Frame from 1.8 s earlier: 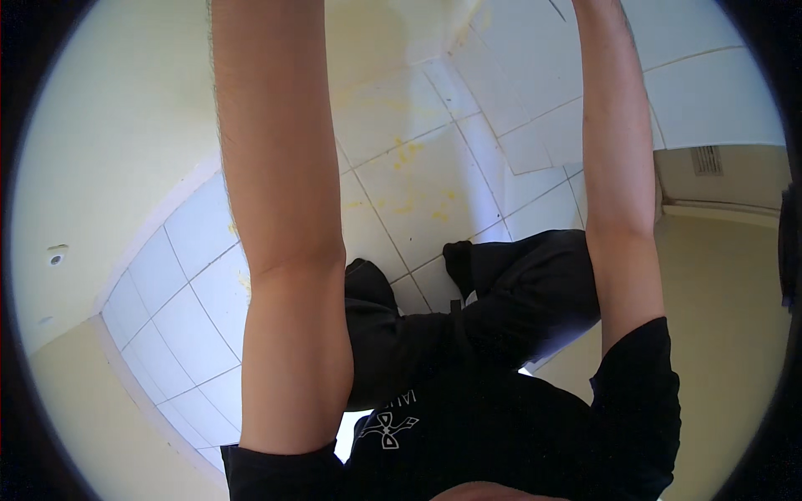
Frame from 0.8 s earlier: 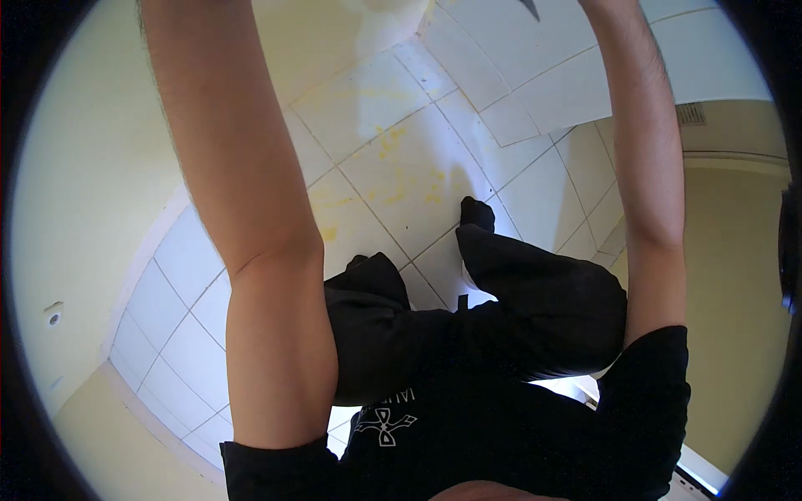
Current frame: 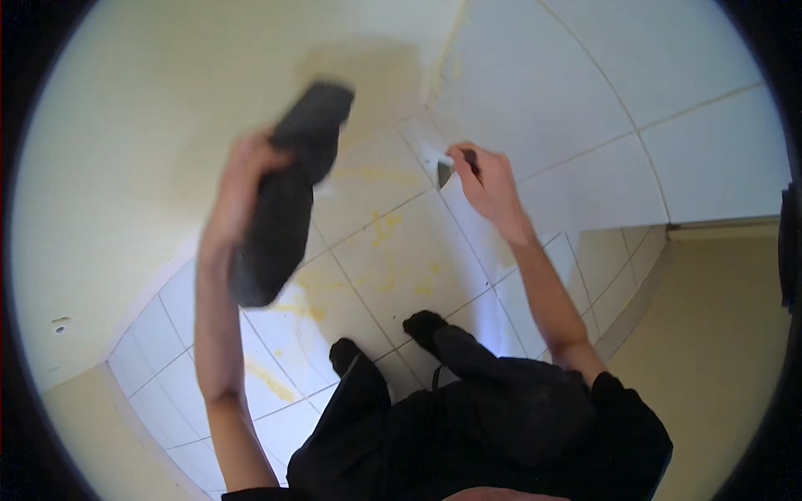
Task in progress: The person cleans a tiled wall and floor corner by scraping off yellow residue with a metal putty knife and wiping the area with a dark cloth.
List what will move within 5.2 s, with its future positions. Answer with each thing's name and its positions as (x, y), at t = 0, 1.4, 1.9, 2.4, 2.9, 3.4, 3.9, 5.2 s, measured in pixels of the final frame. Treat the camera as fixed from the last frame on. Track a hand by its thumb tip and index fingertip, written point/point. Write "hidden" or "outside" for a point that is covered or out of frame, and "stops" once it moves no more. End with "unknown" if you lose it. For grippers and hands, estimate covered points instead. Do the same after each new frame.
metal putty knife: (452, 168) (462, 142) (457, 136) (456, 138) (454, 131) (456, 134) hidden (454, 127)
dark cloth: (291, 190) (328, 272) stops
left hand: (273, 153)/(286, 140) (317, 251)/(331, 239) stops
right hand: (457, 159)/(453, 156) (458, 149)/(463, 170) (454, 141)/(457, 163) (453, 143)/(452, 165) (452, 136)/(450, 157) (453, 140)/(450, 159) unknown

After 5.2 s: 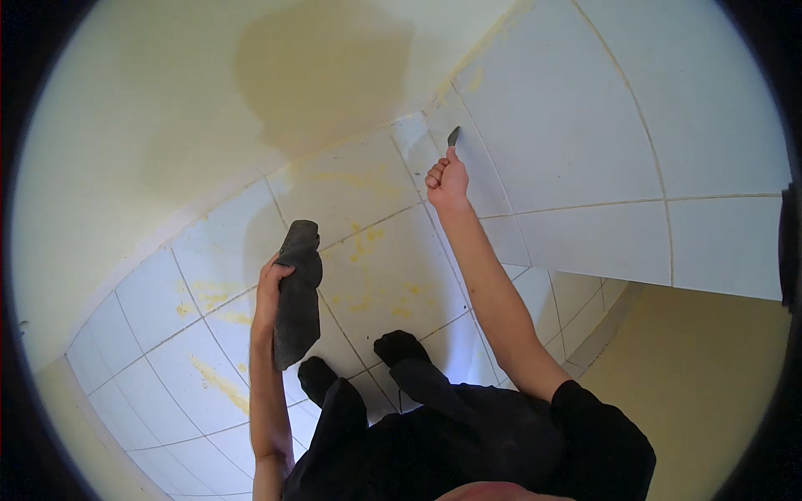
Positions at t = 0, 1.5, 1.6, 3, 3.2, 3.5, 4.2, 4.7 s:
right hand: (454, 145)/(447, 164) (457, 146)/(451, 168) (457, 150)/(452, 172) (461, 143)/(452, 164) (460, 138)/(449, 157) (463, 139)/(453, 158) (462, 139)/(453, 158) (470, 146)/(462, 168)

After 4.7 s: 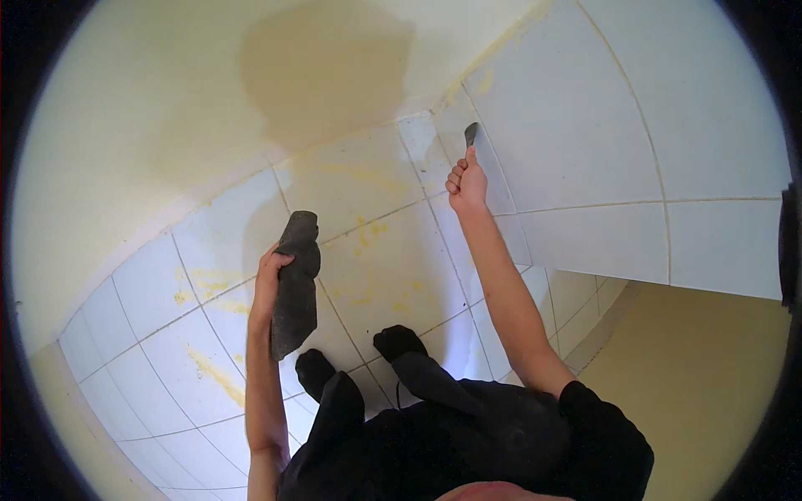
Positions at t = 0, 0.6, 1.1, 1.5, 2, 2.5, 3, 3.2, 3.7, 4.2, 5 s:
metal putty knife: (470, 139) (465, 163) (461, 144) (458, 148) (462, 133) (457, 139) (457, 150) (452, 139) (458, 132) (464, 137) (455, 153)
right hand: (474, 146)/(466, 166) (457, 180)/(454, 182) (446, 161)/(444, 166) (441, 158)/(434, 166) (450, 149)/(443, 158) (444, 153)/(436, 162) (445, 158)/(436, 165) (441, 150)/(432, 157) (449, 147)/(440, 156) (451, 148)/(444, 158) (450, 161)/(441, 173)

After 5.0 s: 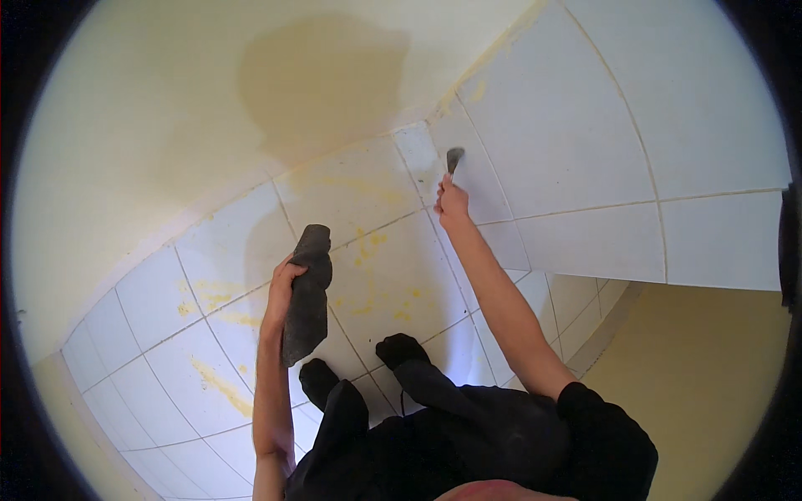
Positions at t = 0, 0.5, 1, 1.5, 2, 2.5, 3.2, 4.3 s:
metal putty knife: (452, 163) (432, 167) (419, 196) (409, 241) (413, 262) (503, 204) (495, 198) (479, 195)
dark cloth: (308, 293) (339, 301) (357, 207) (370, 257) (376, 273) (325, 271) (329, 273) (334, 276)
left hand: (300, 267)/(315, 254) (338, 277)/(344, 253) (354, 241)/(371, 197) (356, 279)/(390, 243) (353, 292)/(383, 257) (312, 276)/(320, 254) (316, 275)/(324, 258) (320, 279)/(329, 265)
right hand: (448, 170)/(439, 183) (458, 183)/(459, 173) (446, 211)/(453, 198) (419, 248)/(426, 236) (424, 269)/(430, 261) (495, 225)/(497, 235) (485, 215)/(478, 225) (447, 197)/(457, 208)

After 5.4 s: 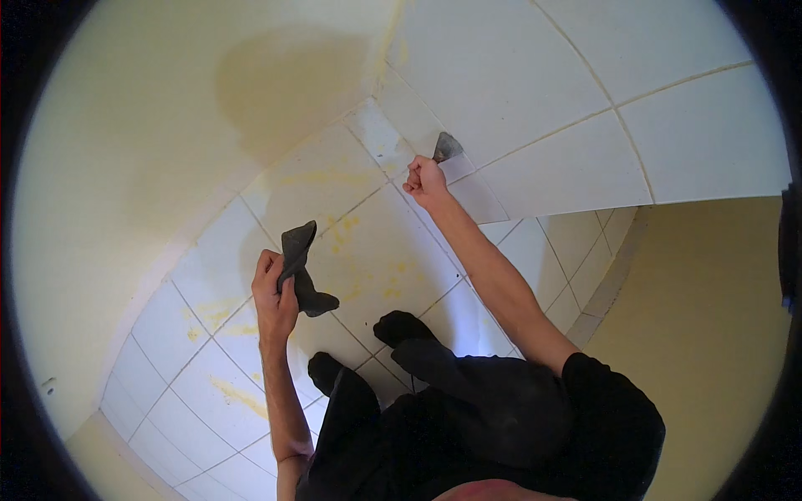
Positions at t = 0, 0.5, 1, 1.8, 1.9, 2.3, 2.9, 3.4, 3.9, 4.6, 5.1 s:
metal putty knife: (442, 152) (445, 152) (448, 145) (445, 154) (445, 153) (452, 160) (457, 169) (459, 167) (456, 175) (472, 183) (475, 188)
dark cloth: (301, 271) (303, 274) (303, 277) (306, 282) (305, 283) (305, 284) (308, 282) (307, 284) (309, 289) (315, 287) (316, 288)
right hand: (411, 164)/(423, 169) (412, 165)/(423, 170) (413, 158)/(426, 164) (412, 167)/(428, 174) (413, 167)/(429, 174) (418, 170)/(434, 180) (423, 182)/(437, 189) (427, 180)/(440, 190) (424, 188)/(442, 199) (438, 194)/(454, 204) (441, 195)/(456, 208)

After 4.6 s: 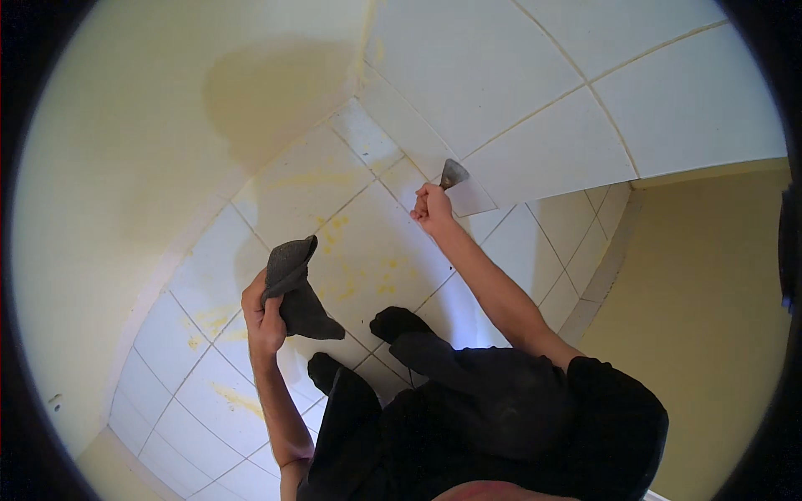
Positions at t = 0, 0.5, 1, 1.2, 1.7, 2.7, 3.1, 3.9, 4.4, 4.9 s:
metal putty knife: (450, 178) (454, 183) (460, 181) (457, 183) (456, 186) (458, 179) (477, 181) (499, 180) (526, 158) (540, 174)
dark cloth: (297, 291) (298, 291) (300, 284) (301, 284) (303, 283) (305, 286) (314, 284) stops
left hand: (278, 288)/(285, 267) (280, 287)/(288, 267) (281, 283)/(289, 261) (283, 281)/(291, 260) (284, 279)/(291, 260) (287, 281)/(295, 263) (294, 279)/(304, 261) (296, 277)/(307, 262) (300, 278)/(311, 262) (293, 279)/(305, 263)
right hand: (417, 190)/(433, 200) (420, 192)/(436, 203) (423, 188)/(437, 199) (421, 189)/(436, 202) (422, 193)/(437, 204) (421, 195)/(438, 207) (444, 184)/(456, 200) (461, 183)/(476, 200) (482, 152)/(499, 185) (494, 170)/(511, 203)

